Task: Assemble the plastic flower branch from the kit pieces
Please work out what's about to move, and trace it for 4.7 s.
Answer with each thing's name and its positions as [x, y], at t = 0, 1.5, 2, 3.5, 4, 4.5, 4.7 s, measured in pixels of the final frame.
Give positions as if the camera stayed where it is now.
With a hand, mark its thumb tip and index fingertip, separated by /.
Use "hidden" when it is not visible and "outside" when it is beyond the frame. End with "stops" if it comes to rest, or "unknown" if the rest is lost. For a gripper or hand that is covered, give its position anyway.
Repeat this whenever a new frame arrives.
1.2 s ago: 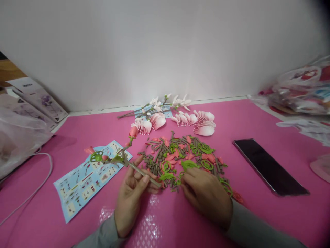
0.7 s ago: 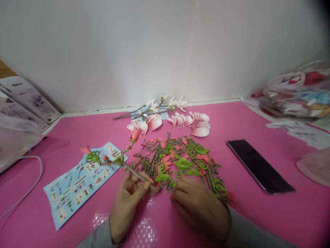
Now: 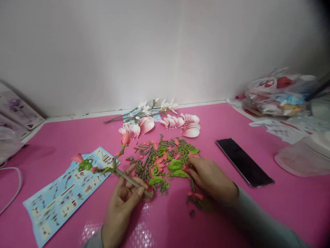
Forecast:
plastic flower branch with pink buds: [117, 171] [124, 174] [121, 172] [121, 178] stops
left hand: [143, 184]/[132, 160] [151, 192]/[142, 168] [148, 187]/[141, 180] [153, 193]/[144, 190] [152, 194]/[144, 189] [155, 195]/[145, 189] [155, 193]/[147, 189]
right hand: [190, 166]/[190, 172] [180, 176]/[183, 183] [165, 202]/[168, 211] [161, 201]/[166, 212] [163, 202]/[164, 210] [163, 201]/[165, 211] [162, 200]/[162, 207]

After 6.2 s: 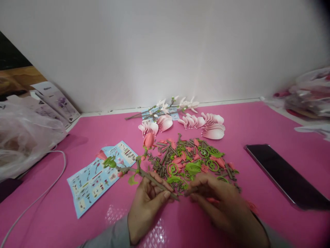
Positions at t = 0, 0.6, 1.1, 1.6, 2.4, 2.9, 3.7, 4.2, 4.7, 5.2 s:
plastic flower branch with pink buds: [141, 172] [145, 173] [136, 169] [136, 170] [134, 170] [134, 169] [138, 166] [136, 170] [135, 173] [136, 173]
brown stem segment: [192, 191] [183, 198] [186, 197] [187, 199] [185, 201] [184, 201] [181, 203] [183, 204] [180, 202] [178, 202]
left hand: [172, 190]/[163, 185] [175, 200]/[166, 191] [166, 186]/[157, 181] [166, 184]/[157, 180] [167, 185]/[157, 181] [167, 186]/[158, 183] [167, 188]/[161, 179] [165, 188]/[165, 184] [167, 189]/[167, 191] [169, 192]/[167, 187]
right hand: [193, 192]/[189, 192] [188, 200]/[182, 202] [188, 198]/[187, 202] [186, 200]/[178, 201] [186, 200]/[192, 216] [184, 201]/[188, 217] [181, 204]/[183, 217] [180, 210]/[190, 221] [182, 205]/[179, 220] [180, 209]/[180, 224]

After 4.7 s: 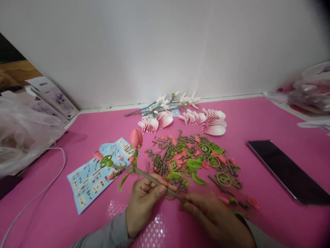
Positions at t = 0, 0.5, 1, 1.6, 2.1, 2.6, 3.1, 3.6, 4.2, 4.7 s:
plastic flower branch with pink buds: [136, 170] [136, 170] [128, 168] [127, 166] [129, 164] [129, 164] [131, 167] [134, 165] [132, 164] [131, 165]
brown stem segment: [181, 198] [179, 199] [181, 201] [177, 190] [177, 193] [178, 192] [182, 192] [179, 186] [180, 189] [180, 189]
left hand: [168, 186]/[168, 188] [170, 189]/[168, 183] [169, 189]/[168, 189] [163, 182]/[163, 182] [163, 181]/[162, 182] [166, 182]/[163, 182] [171, 185]/[165, 183] [167, 177]/[163, 178] [168, 179]/[163, 181] [170, 181]/[165, 182]
right hand: [183, 202]/[180, 216] [181, 206]/[181, 220] [185, 231]/[181, 214] [204, 179]/[200, 185] [228, 187]/[243, 198] [231, 184]/[240, 195] [199, 196]/[195, 201] [190, 191]/[193, 202] [192, 191]/[198, 204] [191, 192]/[195, 202]

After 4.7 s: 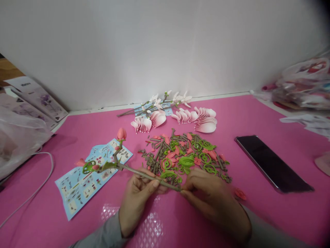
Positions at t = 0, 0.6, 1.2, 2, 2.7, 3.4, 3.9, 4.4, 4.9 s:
plastic flower branch with pink buds: [122, 166] [127, 164] [130, 162] [131, 160] [121, 161] stops
brown stem segment: [172, 187] [172, 189] [172, 196] [170, 199] [161, 182] [161, 183] [162, 184] stops
pink flower bud piece: [217, 189] [217, 189] [217, 189] [217, 189] [217, 189] [215, 189] [208, 181] [193, 176] [193, 176]
green leaf piece: hidden hidden hidden hidden hidden hidden [218, 198] [202, 181] [202, 181]
left hand: [161, 179]/[157, 181] [159, 179]/[156, 179] [162, 185]/[159, 185] [163, 187]/[158, 183] [153, 174]/[151, 174] stops
right hand: [183, 188]/[187, 198] [179, 196]/[180, 198] [178, 204]/[182, 209] [178, 207]/[179, 211] [213, 177]/[220, 188] [215, 183]/[222, 189] [212, 185]/[209, 186] [208, 162]/[207, 166] [194, 174]/[196, 177]

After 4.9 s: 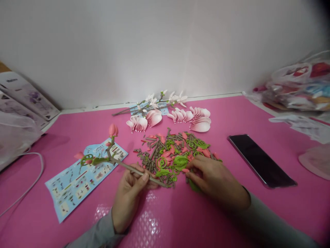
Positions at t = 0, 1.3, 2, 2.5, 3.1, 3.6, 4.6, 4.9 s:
plastic flower branch with pink buds: [115, 161] [112, 161] [111, 161] [113, 161] [112, 166] [113, 164] [110, 167] [113, 163]
brown stem segment: hidden hidden hidden hidden [181, 179] [178, 186] [178, 188] [178, 190]
left hand: [149, 173]/[146, 174] [148, 171]/[144, 171] [148, 172]/[145, 172] [150, 173]/[146, 175] [152, 177]/[148, 178] [153, 174]/[148, 176] [155, 177]/[146, 178] [154, 178]/[146, 177]
right hand: [188, 172]/[190, 175] [199, 166]/[198, 171] [201, 160]/[199, 165] [194, 165]/[194, 169] [181, 181]/[177, 183] [179, 186]/[184, 191] [177, 190]/[182, 194] [176, 193]/[183, 197]

